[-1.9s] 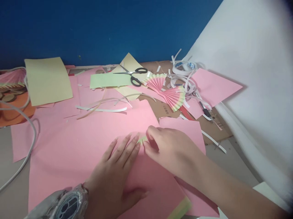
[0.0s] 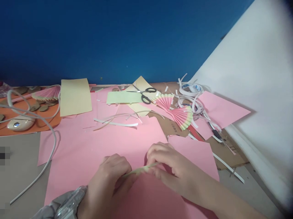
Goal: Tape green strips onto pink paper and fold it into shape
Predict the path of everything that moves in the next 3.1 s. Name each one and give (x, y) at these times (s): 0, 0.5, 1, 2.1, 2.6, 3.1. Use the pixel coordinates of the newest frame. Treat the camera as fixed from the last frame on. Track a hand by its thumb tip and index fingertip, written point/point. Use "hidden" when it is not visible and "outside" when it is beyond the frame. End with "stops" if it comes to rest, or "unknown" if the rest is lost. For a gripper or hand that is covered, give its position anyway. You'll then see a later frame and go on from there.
pink paper with green edge strips: (153, 201) (152, 180) (150, 163) (136, 161) (134, 165) (135, 177)
left hand: (134, 172)/(124, 186) (120, 153)/(116, 169) (114, 158)/(122, 156) unknown
right hand: (151, 162)/(156, 171) (169, 131)/(169, 141) (173, 125)/(169, 133) (148, 184)/(145, 131) (141, 189)/(132, 149) (149, 157)/(144, 162)

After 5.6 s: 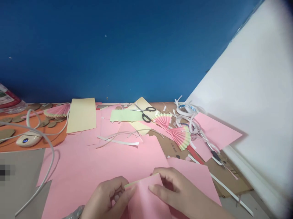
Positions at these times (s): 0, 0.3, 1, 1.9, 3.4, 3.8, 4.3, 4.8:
pink paper with green edge strips: (147, 206) (150, 208) (150, 217) (150, 218) outside (146, 216) (145, 206) (144, 201)
left hand: (134, 184)/(125, 202) (133, 183)/(121, 205) (132, 184)/(120, 209) (131, 183)/(125, 209) (128, 182)/(118, 205) (127, 178)/(119, 202) (119, 169)/(113, 195) (115, 167)/(112, 187)
right hand: (149, 185)/(165, 191) (153, 171)/(167, 184) (152, 172)/(165, 186) (155, 172)/(166, 187) (152, 175)/(170, 188) (151, 178)/(169, 189) (149, 176)/(168, 188) (151, 174)/(159, 183)

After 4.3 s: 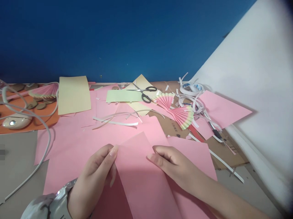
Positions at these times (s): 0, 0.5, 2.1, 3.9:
pink paper with green edge strips: (144, 179) (143, 175) (127, 152) (127, 160)
left hand: (117, 148)/(112, 171) (113, 146)/(111, 164) unknown
right hand: (148, 153)/(168, 163) (151, 151)/(159, 159) (152, 154)/(161, 163) (149, 168)/(171, 173)

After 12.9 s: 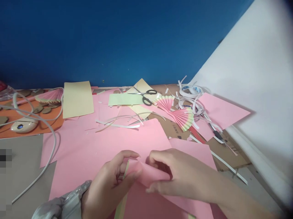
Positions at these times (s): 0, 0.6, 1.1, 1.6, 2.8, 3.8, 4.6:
pink paper with green edge strips: (157, 201) (157, 197) (158, 204) (152, 205) (150, 203) (147, 204) (151, 192)
left hand: (137, 169)/(136, 161) (136, 157)/(127, 173) (141, 176)/(127, 184) (144, 179)/(127, 186) (143, 169)/(127, 180) (142, 171)/(128, 181) (135, 157)/(121, 169)
right hand: (152, 192)/(161, 177) (156, 179)/(172, 170) (143, 165)/(160, 170) (140, 162)/(153, 169) (142, 159)/(152, 167) (142, 160)/(153, 168) (148, 168)/(164, 168)

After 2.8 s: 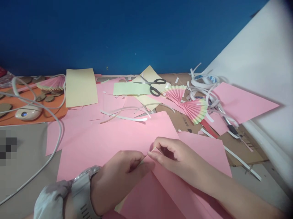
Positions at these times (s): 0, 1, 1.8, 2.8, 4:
pink paper with green edge strips: (160, 196) (157, 196) (161, 185) (161, 176) (157, 170)
left hand: (152, 161)/(134, 171) (150, 163)/(135, 173) (143, 148)/(128, 160) (135, 143)/(129, 154) unknown
right hand: (151, 151)/(161, 160) (151, 152)/(162, 161) (157, 161)/(174, 161) (168, 158)/(183, 159) (175, 141)/(188, 145)

